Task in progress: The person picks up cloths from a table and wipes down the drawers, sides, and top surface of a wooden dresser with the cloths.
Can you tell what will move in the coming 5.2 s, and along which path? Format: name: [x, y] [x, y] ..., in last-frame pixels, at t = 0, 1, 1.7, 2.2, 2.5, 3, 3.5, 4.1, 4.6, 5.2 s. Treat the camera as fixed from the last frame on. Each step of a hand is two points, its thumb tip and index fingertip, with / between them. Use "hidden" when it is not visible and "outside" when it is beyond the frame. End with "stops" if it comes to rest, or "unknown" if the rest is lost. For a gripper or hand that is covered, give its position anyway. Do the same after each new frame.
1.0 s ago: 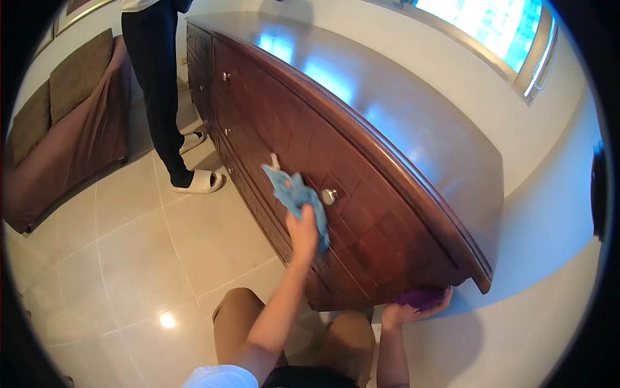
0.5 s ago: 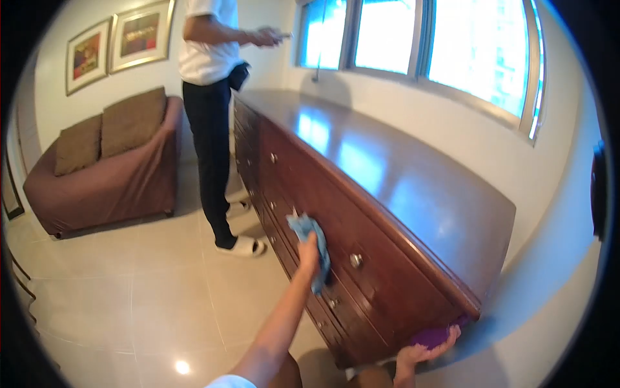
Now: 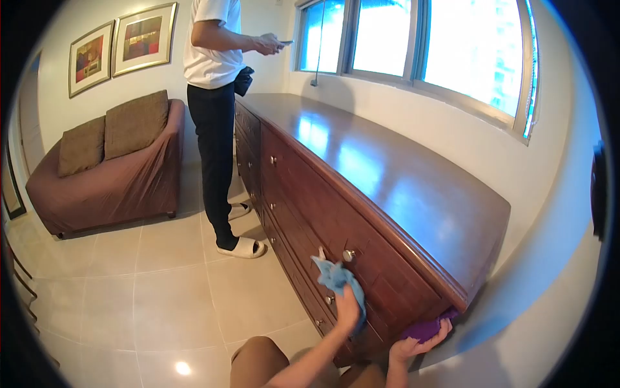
blue cloth: [342, 284] [311, 282] [345, 333] [319, 312] [325, 329] [317, 311] [414, 213] [362, 159] [372, 148] [328, 135]
purple cloth: [427, 328] [425, 333] [424, 332] [422, 331] [420, 332] [427, 348] [474, 241] [442, 146] [442, 146] [453, 157]
left hand: [345, 280]/[347, 276] [304, 268]/[313, 270] [353, 336]/[352, 329] [320, 308]/[326, 312] [315, 324]/[323, 322] [304, 297]/[302, 296] [434, 226]/[438, 206] [373, 168]/[377, 156] [376, 156]/[387, 141] [322, 142]/[333, 138]
right hand: [417, 332]/[443, 315] [423, 341]/[453, 321] [421, 335]/[452, 321] [422, 339]/[450, 320] [408, 325]/[444, 318] [454, 333]/[447, 328] [444, 242]/[446, 231] outside outside [443, 167]/[459, 168]

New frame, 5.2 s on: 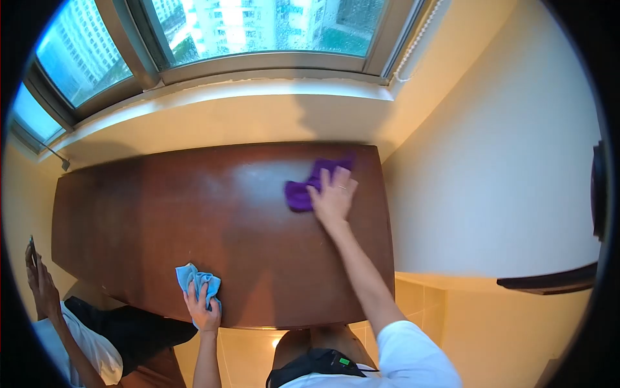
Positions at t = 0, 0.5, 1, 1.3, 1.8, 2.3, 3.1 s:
blue cloth: [199, 285] [192, 284] [255, 169] [290, 178] [104, 213] [242, 205] [141, 200]
purple cloth: [316, 184] [317, 158] [349, 239] [345, 239] [344, 238] [346, 243] [340, 246]
left hand: [209, 297]/[205, 282] [203, 292]/[193, 277] [278, 168]/[271, 154] [298, 193]/[302, 170] [112, 202]/[103, 197] [252, 219]/[261, 200] [156, 193]/[152, 182]
right hand: [307, 192]/[322, 175] [321, 173]/[317, 159] [356, 260]/[353, 234] [353, 259]/[351, 235] [349, 256]/[350, 231] [351, 260]/[353, 234] [336, 251]/[350, 238]

